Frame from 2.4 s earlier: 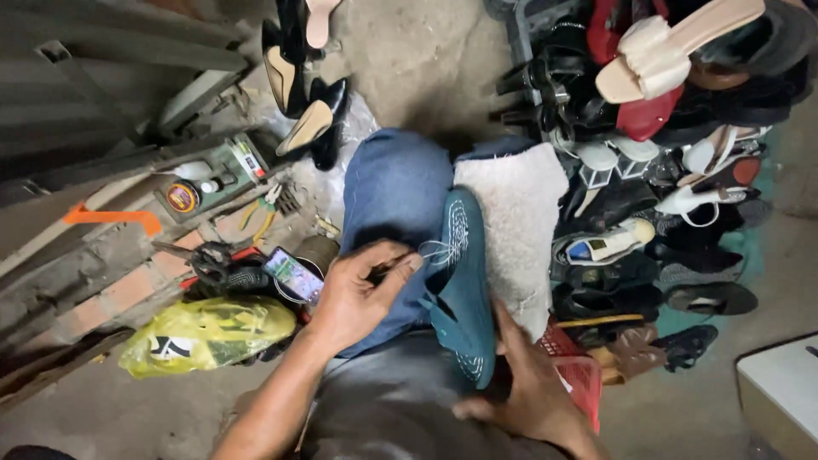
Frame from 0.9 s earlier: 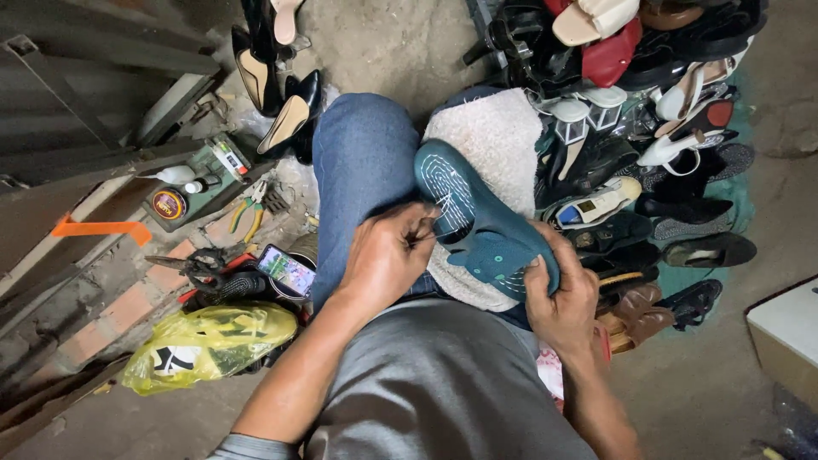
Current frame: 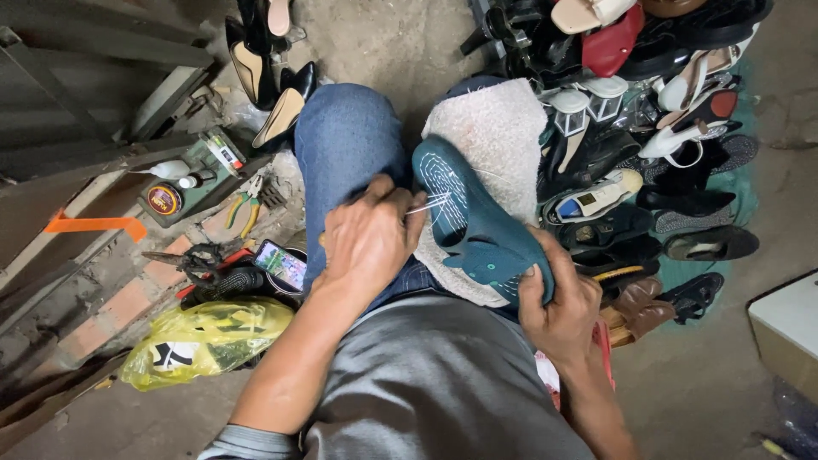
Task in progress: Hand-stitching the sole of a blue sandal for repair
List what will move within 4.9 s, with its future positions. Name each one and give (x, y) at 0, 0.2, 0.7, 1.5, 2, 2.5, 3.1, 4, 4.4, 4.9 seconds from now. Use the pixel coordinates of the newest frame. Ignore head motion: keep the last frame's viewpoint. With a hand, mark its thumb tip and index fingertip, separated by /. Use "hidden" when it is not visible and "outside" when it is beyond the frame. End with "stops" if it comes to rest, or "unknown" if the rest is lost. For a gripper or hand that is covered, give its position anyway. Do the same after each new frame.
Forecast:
blue sandal with white stitching: (481, 225) (482, 223) (455, 238) (450, 250) (452, 245) (460, 248) (518, 202) (516, 206) (515, 206) (507, 218)
stitching awl: (417, 210) (427, 218) (389, 226) (416, 258) (424, 257) (433, 254) (387, 192) (459, 198) (462, 197) (451, 197)
white thread: (435, 201) (441, 211) (418, 210) (545, 233) (490, 257) hidden hidden hidden hidden hidden
left hand: (426, 207)/(409, 219) (436, 221)/(423, 227) (403, 233)/(398, 233) (397, 257)/(411, 232) (406, 261)/(421, 227) (414, 260)/(432, 220) (384, 215)/(395, 191) (428, 231)/(460, 214) (430, 230)/(460, 212) (417, 221)/(454, 209)
right hand: (534, 264)/(527, 226) (535, 264)/(530, 228) (484, 299)/(496, 251) (638, 269)/(636, 301) (476, 350)/(495, 248) (475, 349)/(492, 312) (586, 238)/(582, 252) (581, 237)/(580, 240) (580, 239)/(580, 243) (535, 270)/(531, 243)

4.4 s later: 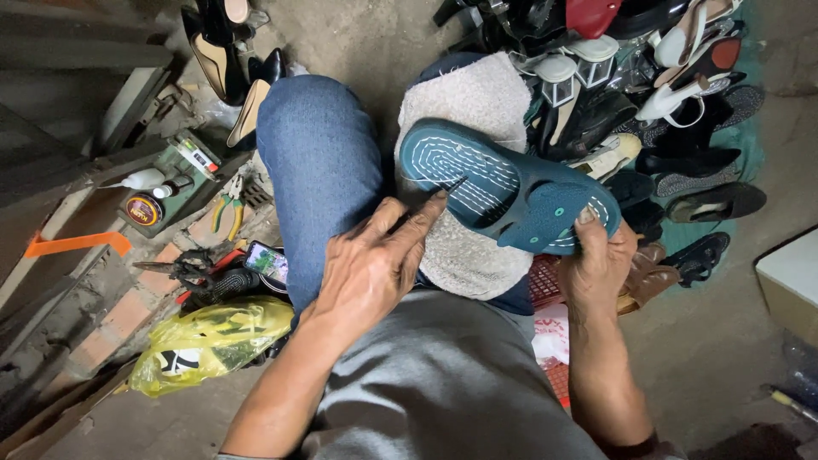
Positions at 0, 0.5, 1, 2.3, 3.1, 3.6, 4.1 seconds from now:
blue sandal with white stitching: (507, 190) (498, 207) (479, 219) (415, 258) (411, 261) (415, 257) (419, 254)
stitching awl: (445, 193) (433, 195) (422, 203) hidden hidden hidden hidden
white thread: hidden hidden hidden (443, 219) (430, 237) (432, 218) hidden
left hand: (415, 231)/(444, 210) (399, 225)/(438, 206) (409, 216)/(430, 216) (387, 230)/(394, 235) (383, 227)/(387, 240) (387, 223)/(398, 230) (391, 231)/(389, 230)
right hand: (578, 220)/(579, 225) (531, 259)/(525, 230) (498, 272)/(495, 279) (460, 227)/(469, 212) (452, 249)/(447, 247) (445, 226)/(435, 207) (458, 237)/(409, 202)

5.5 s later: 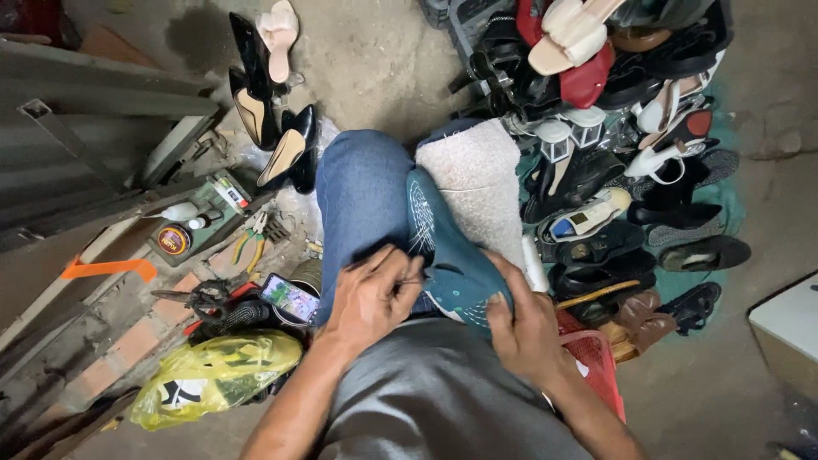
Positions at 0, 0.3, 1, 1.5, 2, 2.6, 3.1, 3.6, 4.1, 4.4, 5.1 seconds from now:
blue sandal with white stitching: (455, 253) (472, 252) (479, 252) (463, 249) (447, 258) (450, 258) (455, 259) (508, 235) (507, 231) (505, 229) (461, 259)
stitching awl: (417, 270) (425, 244) (427, 220) (427, 242) (362, 264) (424, 268) (424, 251) (425, 232) (456, 236) (454, 233) (412, 246)
white thread: (421, 245) (435, 239) (445, 235) (440, 238) (401, 242) (493, 288) (478, 264) (461, 237) (461, 237) (461, 237) hidden
left hand: (420, 263)/(404, 286) (423, 242)/(410, 253) (432, 233)/(442, 222) (424, 248)/(428, 238) (375, 268)/(374, 260) (414, 261)/(420, 258) (414, 258)/(426, 239) (410, 267)/(424, 235) (437, 259)/(451, 249) (436, 259)/(451, 249) (399, 261)/(423, 254)
right hand: (496, 299)/(488, 253) (522, 277)/(504, 235) (521, 289)/(514, 246) (499, 306)/(498, 260) (543, 304)/(521, 281) (534, 293)/(522, 292) (484, 350)/(483, 314) (585, 251)/(571, 267) (580, 247)/(572, 260) (583, 246)/(575, 260) (474, 312)/(469, 292)

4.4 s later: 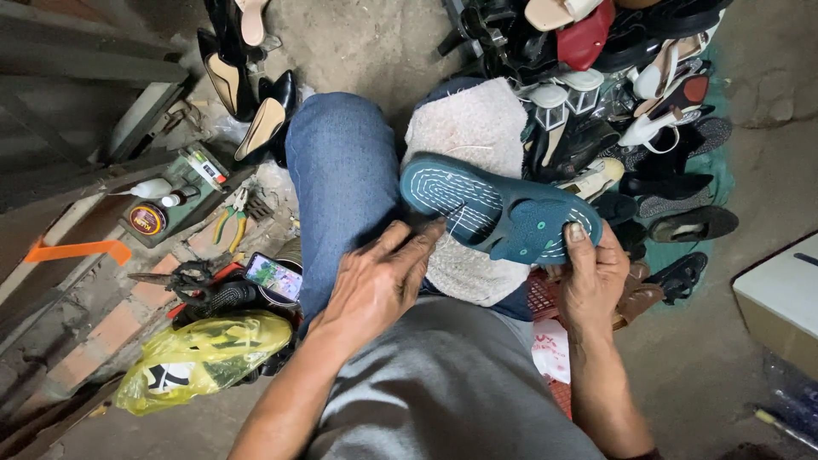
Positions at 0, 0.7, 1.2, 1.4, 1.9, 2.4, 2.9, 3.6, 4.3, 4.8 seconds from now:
blue sandal with white stitching: (498, 211) (453, 246) (460, 247) (462, 245) (443, 271) (429, 276) (431, 279) (425, 260) (433, 249) (435, 233)
stitching awl: (445, 218) (401, 234) hidden hidden hidden hidden hidden (385, 255) (348, 236) (361, 240)
white thread: (456, 221) hidden hidden hidden hidden hidden hidden hidden (481, 264) (361, 237)
left hand: (426, 247)/(442, 235) (388, 250)/(413, 241) (413, 246)/(403, 257) (417, 238)/(402, 252) (395, 266)/(406, 242) (396, 256)/(400, 238) (395, 263)/(404, 243) (401, 262)/(366, 265) (357, 238)/(362, 258) (373, 248)/(370, 222)
right hand: (580, 226)/(572, 240) (469, 300)/(462, 278) (471, 297)/(465, 242) (476, 297)/(471, 245) (522, 247)/(532, 225) (502, 256)/(487, 255) (461, 253)/(447, 228) (462, 254)/(452, 211) (530, 310)/(522, 318) (485, 292)/(481, 256)

